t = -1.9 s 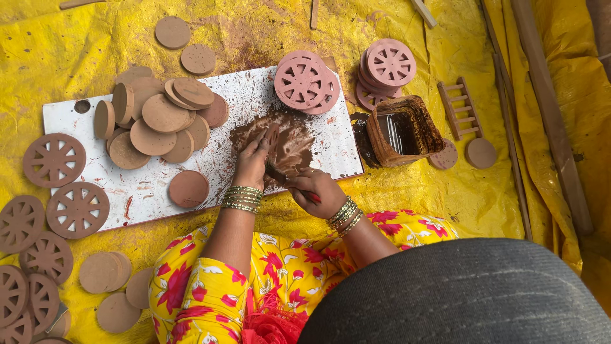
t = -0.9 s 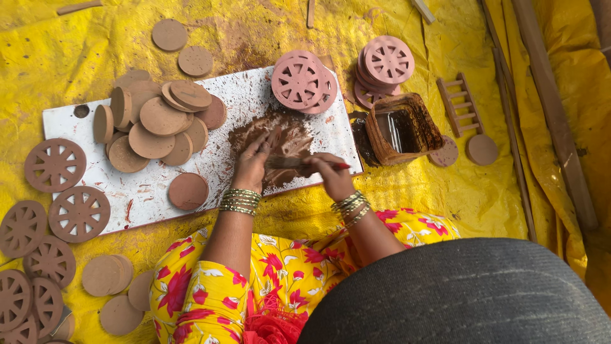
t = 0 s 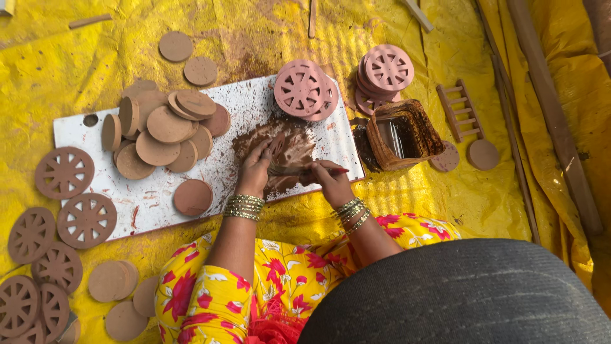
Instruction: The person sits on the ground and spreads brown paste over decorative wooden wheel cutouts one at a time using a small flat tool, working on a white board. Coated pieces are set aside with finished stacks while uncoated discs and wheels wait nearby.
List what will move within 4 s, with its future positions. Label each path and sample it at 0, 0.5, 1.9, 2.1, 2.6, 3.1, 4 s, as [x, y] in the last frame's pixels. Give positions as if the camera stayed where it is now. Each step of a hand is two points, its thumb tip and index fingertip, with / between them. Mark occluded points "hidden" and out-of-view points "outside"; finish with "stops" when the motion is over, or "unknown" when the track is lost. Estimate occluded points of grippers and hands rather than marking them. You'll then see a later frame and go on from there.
right hand: [316, 164]/[306, 168] [314, 165]/[305, 170] [312, 169]/[304, 173] [308, 172]/[301, 176] [310, 169]/[302, 172] [302, 178]/[296, 178] [300, 182]/[292, 179]

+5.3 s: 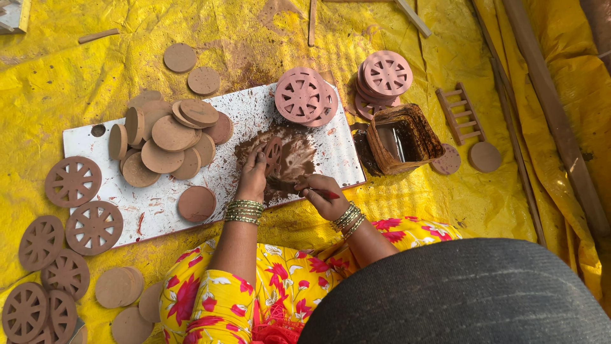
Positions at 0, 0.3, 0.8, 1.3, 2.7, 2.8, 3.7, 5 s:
brown spoked wooden wheel: [271, 156] [276, 155] [271, 157] [263, 158] [278, 160] [281, 160] [276, 160] [286, 160]
left hand: [261, 153]/[266, 143] [267, 155]/[272, 146] [261, 150]/[267, 142] [257, 170]/[248, 151] [272, 155]/[273, 146] [274, 154]/[274, 144] [269, 155]/[265, 141] [275, 156]/[280, 149]

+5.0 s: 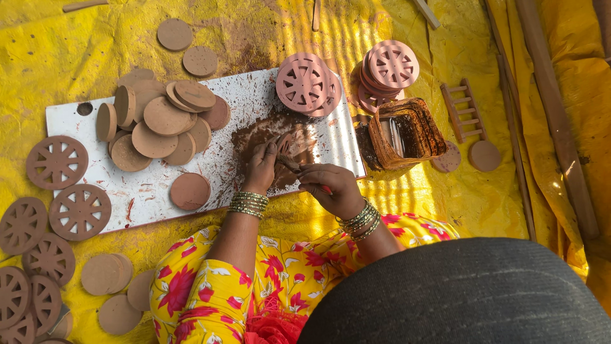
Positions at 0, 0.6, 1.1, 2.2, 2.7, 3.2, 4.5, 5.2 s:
brown spoked wooden wheel: [283, 149] [285, 149] [285, 150] [274, 156] [273, 153] [265, 139] [256, 150] [256, 159]
red-handled paintbrush: [304, 173] [303, 178] [303, 174] [294, 180] [295, 179] [289, 175] [304, 163] [288, 185]
left hand: [272, 144]/[277, 138] [276, 146]/[281, 138] [277, 146]/[281, 139] [261, 140]/[268, 140] [263, 141]/[263, 134] [263, 149]/[268, 154] [252, 141]/[255, 143] [236, 143]/[244, 150]
right hand: [303, 188]/[303, 180] [304, 189]/[303, 186] [304, 184]/[306, 179] [299, 193]/[297, 190] [302, 194]/[299, 192] [298, 193]/[295, 190] [313, 163]/[316, 158] [285, 190]/[294, 186]

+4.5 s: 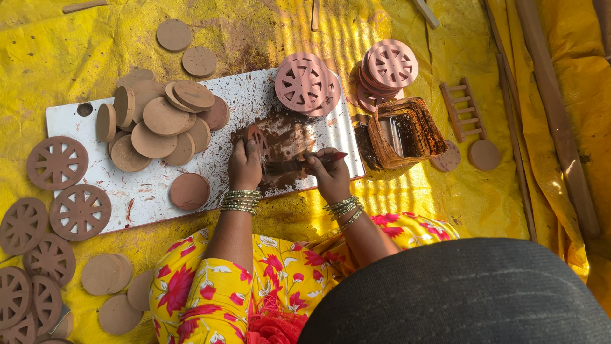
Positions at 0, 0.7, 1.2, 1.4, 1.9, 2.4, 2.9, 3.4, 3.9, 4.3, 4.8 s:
brown spoked wooden wheel: [256, 150] [256, 159] [258, 158] [263, 159] [266, 162] [255, 160] [262, 158] [265, 159] [265, 155] [261, 159] [260, 159]
red-handled paintbrush: [304, 163] [288, 185] [283, 184] [293, 181] [297, 181] [300, 169] [313, 163] [302, 177] [297, 178] [301, 180] [289, 188]
left hand: [251, 141]/[254, 143] [236, 143]/[244, 150] [245, 144]/[249, 151] [247, 144]/[251, 153] [257, 147]/[258, 156] [247, 138]/[248, 147] [246, 139]/[254, 149] [254, 142]/[258, 143] [256, 143]/[260, 145] [248, 141]/[253, 142] [243, 142]/[248, 144]
right hand: [313, 163]/[316, 158] [284, 190]/[293, 186] [282, 198]/[285, 193] [289, 189]/[292, 183] [289, 184]/[293, 178] [296, 173]/[298, 166] [309, 166]/[311, 161] [295, 178]/[299, 176] [294, 181]/[298, 179] [295, 184]/[298, 181] [288, 195]/[290, 188]

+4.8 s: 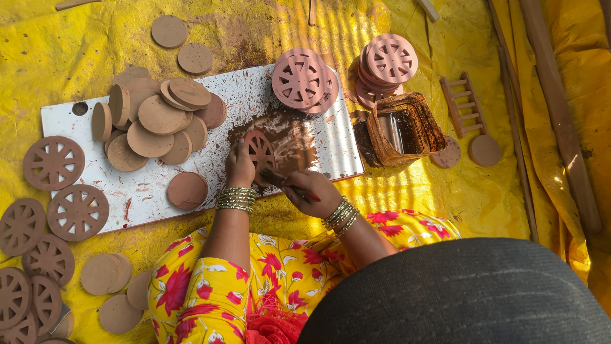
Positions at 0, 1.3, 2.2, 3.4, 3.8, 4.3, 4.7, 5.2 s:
red-handled paintbrush: [288, 185] [296, 183] [288, 181] [291, 180] [298, 171] [288, 182] [290, 177] [282, 183]
left hand: [242, 140]/[246, 141] [251, 139]/[257, 145] [259, 143]/[257, 147] [258, 140]/[257, 150] [246, 138]/[247, 145] [248, 139]/[251, 152] [256, 139]/[252, 145] [251, 143]/[252, 146]
right hand: [287, 192]/[289, 185] [292, 190]/[294, 185] [288, 182]/[290, 183] [292, 179]/[292, 181] [300, 170]/[300, 173] [289, 189]/[289, 186] [288, 182]/[289, 179] [281, 192]/[282, 187]

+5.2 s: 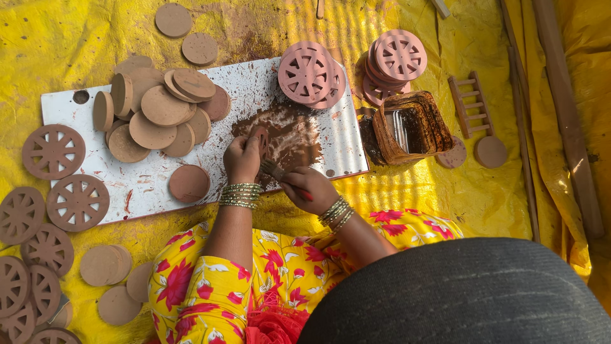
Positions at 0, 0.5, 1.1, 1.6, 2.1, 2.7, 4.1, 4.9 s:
brown spoked wooden wheel: [260, 149] [256, 142] [263, 140] [265, 152] [268, 151] [268, 151] [277, 151] [276, 149]
red-handled paintbrush: [284, 179] [303, 163] [312, 171] [294, 188] [296, 188] [295, 189] [297, 184] [291, 185]
left hand: [254, 137]/[254, 141] [262, 137]/[261, 133] [256, 135]/[259, 129] [258, 138]/[261, 140] [263, 138]/[264, 137] [267, 140]/[270, 137] [269, 143]/[273, 136] [267, 139]/[270, 143]
right hand: [284, 187]/[284, 182] [296, 170]/[299, 156] [314, 178]/[309, 172] [296, 197]/[289, 193] [299, 199]/[294, 197] [299, 204]/[297, 202] [302, 198]/[297, 200] [296, 199]/[290, 201]

